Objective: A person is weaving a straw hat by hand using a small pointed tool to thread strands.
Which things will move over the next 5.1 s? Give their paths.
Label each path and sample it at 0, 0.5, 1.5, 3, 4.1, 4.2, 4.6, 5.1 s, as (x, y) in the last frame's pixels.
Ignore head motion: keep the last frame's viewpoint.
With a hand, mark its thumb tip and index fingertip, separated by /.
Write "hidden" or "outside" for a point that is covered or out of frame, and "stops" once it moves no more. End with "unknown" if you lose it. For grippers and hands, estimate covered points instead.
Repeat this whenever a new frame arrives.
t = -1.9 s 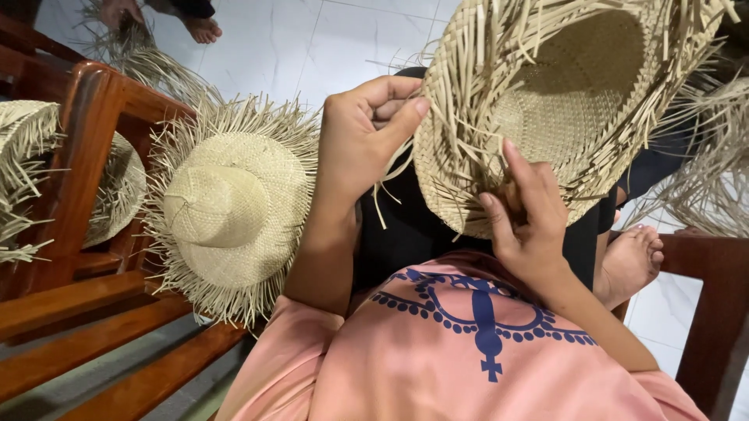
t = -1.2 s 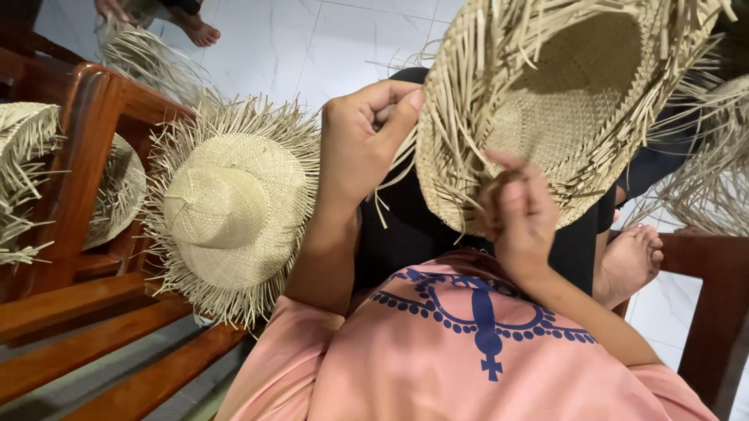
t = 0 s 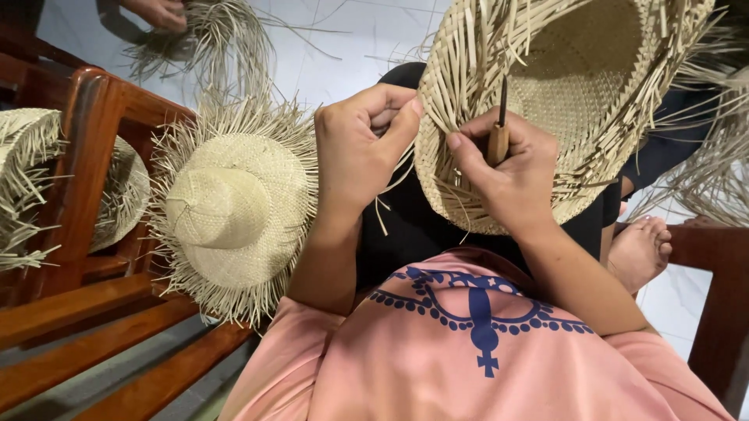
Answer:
wooden-handled pointed tool: (500, 132) (501, 125) (513, 136) (465, 139) (464, 138) (464, 141) (464, 136) (466, 142)
left hand: (413, 105)/(426, 106) (416, 120)/(429, 117) (416, 123)/(430, 115) (422, 120)/(439, 114) (425, 121)/(436, 118) (426, 123)/(437, 117) (430, 125)/(442, 119) (430, 118)/(443, 120)
right hand: (453, 134)/(456, 142) (455, 125)/(458, 132) (515, 138)/(494, 101) (497, 162)/(466, 143) (477, 157)/(469, 140) (471, 159)/(468, 140) (479, 150)/(466, 138) (469, 154)/(471, 131)

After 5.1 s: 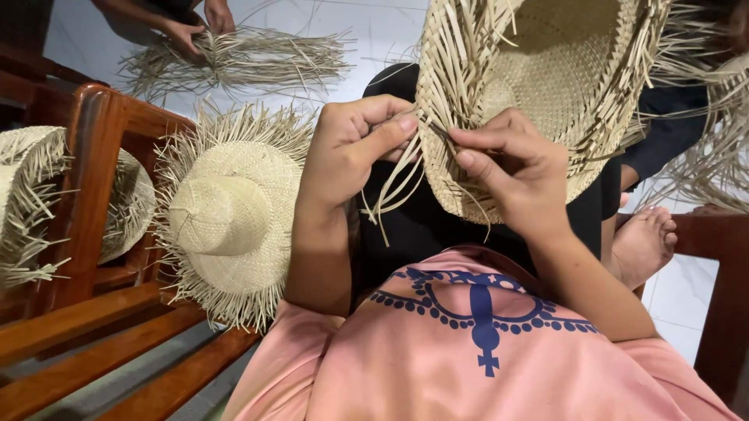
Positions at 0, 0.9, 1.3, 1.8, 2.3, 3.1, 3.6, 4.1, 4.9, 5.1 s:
wooden-handled pointed tool: (452, 140) (422, 123) (415, 121) (413, 130) (413, 126) (417, 134) (416, 121) (426, 137) (451, 175) (454, 176)
left hand: (413, 118)/(426, 120) (397, 132)/(410, 137) (369, 116)/(378, 113) (367, 106)/(367, 106) (378, 104)/(374, 97) (371, 93)/(370, 95) (366, 107)/(374, 96) (393, 95)/(400, 95) (396, 90)/(397, 77) (395, 96)/(393, 76)
right hand: (456, 152)/(456, 129) (439, 133)/(432, 117) (421, 130)/(420, 114) (413, 136)/(413, 121) (415, 135)/(415, 121) (409, 142)/(412, 124) (412, 131)/(413, 104) (443, 139)/(417, 107) (452, 190)/(438, 153) (454, 195)/(446, 154)

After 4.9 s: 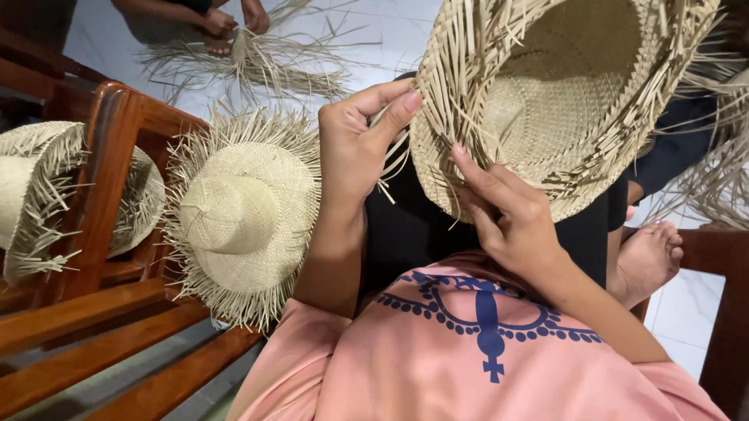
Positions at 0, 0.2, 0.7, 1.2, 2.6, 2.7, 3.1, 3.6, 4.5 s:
partly woven straw hat: (555, 91) (556, 92) (556, 92) (555, 91) (548, 92) (550, 90) (552, 95) (550, 98) (548, 107)
wooden-handled pointed tool: (466, 178) (469, 179) (473, 184) (541, 163) (477, 150) (478, 149) (472, 141) (471, 141) (457, 149)
left hand: (418, 93)/(419, 81) (416, 98)/(414, 80) (414, 98)/(417, 87) (416, 104)/(419, 90) (426, 131)/(432, 125) (425, 134)/(430, 128) (426, 133)/(437, 124) (427, 134)/(436, 127) (416, 148)/(422, 142)
right hand: (466, 192)/(454, 156) (467, 198)/(462, 157) (468, 197)/(460, 162) (504, 175)/(502, 143) (487, 160)/(476, 136) (497, 160)/(481, 139) (501, 160)/(479, 141) (485, 156)/(477, 141) (476, 169)/(460, 150)

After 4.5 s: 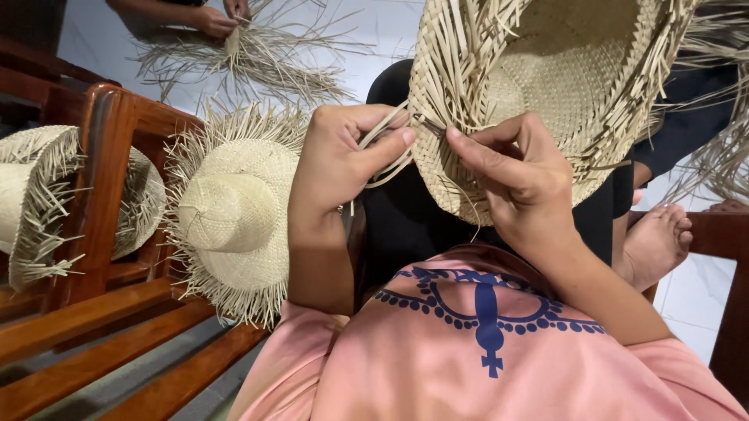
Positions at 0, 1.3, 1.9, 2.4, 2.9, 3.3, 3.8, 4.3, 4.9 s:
wooden-handled pointed tool: (447, 134) (456, 143) (435, 137) (445, 124) (445, 124) (441, 124) (438, 128) (431, 125) (441, 115)
left hand: (405, 135)/(410, 128) (408, 131)/(412, 118) (408, 136)/(411, 120) (390, 115)/(410, 116) (392, 103)/(393, 104) (399, 101)/(396, 105) (389, 100)/(387, 111) (388, 95)/(387, 100) (425, 107)/(407, 83)
right hand: (469, 155)/(450, 135) (455, 157)/(460, 133) (430, 144)/(435, 123) (441, 136)/(453, 115) (441, 136)/(453, 118) (439, 135)/(451, 117) (436, 137)/(445, 123) (433, 135)/(442, 120) (450, 127)/(456, 111)

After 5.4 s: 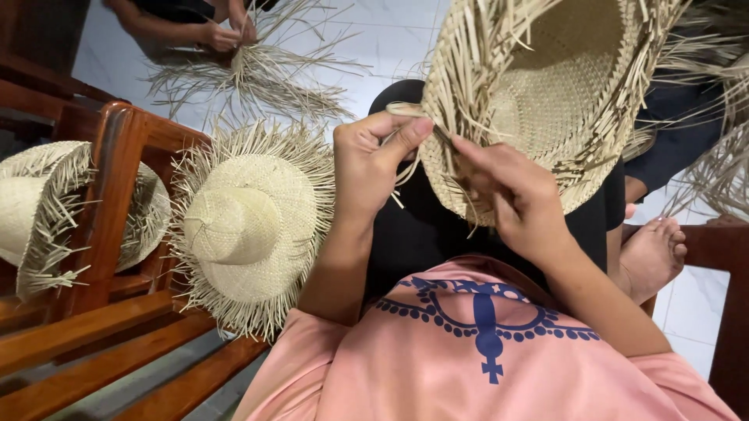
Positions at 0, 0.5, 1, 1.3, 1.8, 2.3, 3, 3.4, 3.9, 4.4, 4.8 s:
wooden-handled pointed tool: (459, 152) (480, 177) (484, 179) (488, 180) (556, 154) (503, 128) (472, 145) (469, 140) (468, 136) (466, 136) (460, 139)
left hand: (427, 116)/(427, 119) (419, 109)/(420, 105) (414, 101)/(418, 94) (410, 107)/(416, 99) (422, 117)/(429, 114) (431, 130)/(435, 136) (425, 126)/(429, 134) (425, 128)/(431, 117) (433, 122)/(439, 122) (431, 124)/(437, 115) (424, 128)/(428, 133)
right hand: (474, 168)/(451, 141) (507, 188)/(474, 169) (520, 192)/(484, 176) (519, 192)/(488, 173) (519, 143)/(522, 144) (449, 125)/(470, 143) (476, 164)/(472, 143) (489, 161)/(474, 138) (495, 148)/(477, 135) (477, 152)/(473, 138) (481, 148)/(468, 140)

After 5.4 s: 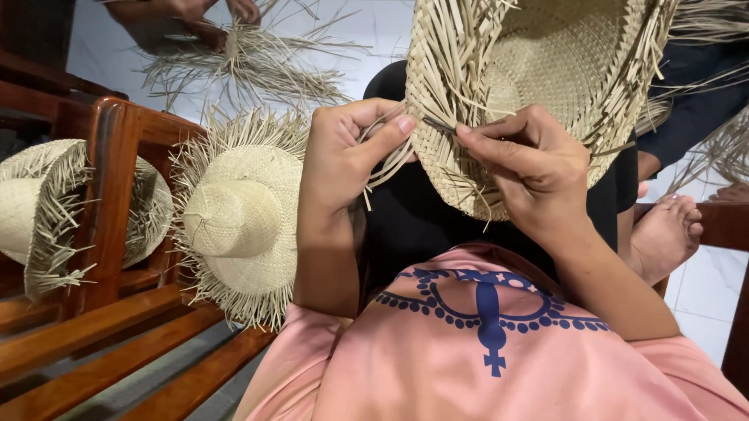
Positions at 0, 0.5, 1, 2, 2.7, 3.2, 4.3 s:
wooden-handled pointed tool: (453, 131) (447, 133) (443, 128) (426, 134) (438, 125) (440, 127) (428, 119)
left hand: (412, 122)/(414, 131) (414, 123)/(415, 130) (417, 122)/(424, 119) (411, 139)/(388, 167) (354, 175)/(375, 183) (397, 119)/(397, 114) (379, 103)/(360, 104)
right hand: (476, 144)/(464, 134) (458, 154)/(455, 134) (452, 149)/(448, 131) (435, 142)/(438, 127) (444, 129)/(447, 122) (446, 132)/(445, 120) (434, 130)/(439, 115)

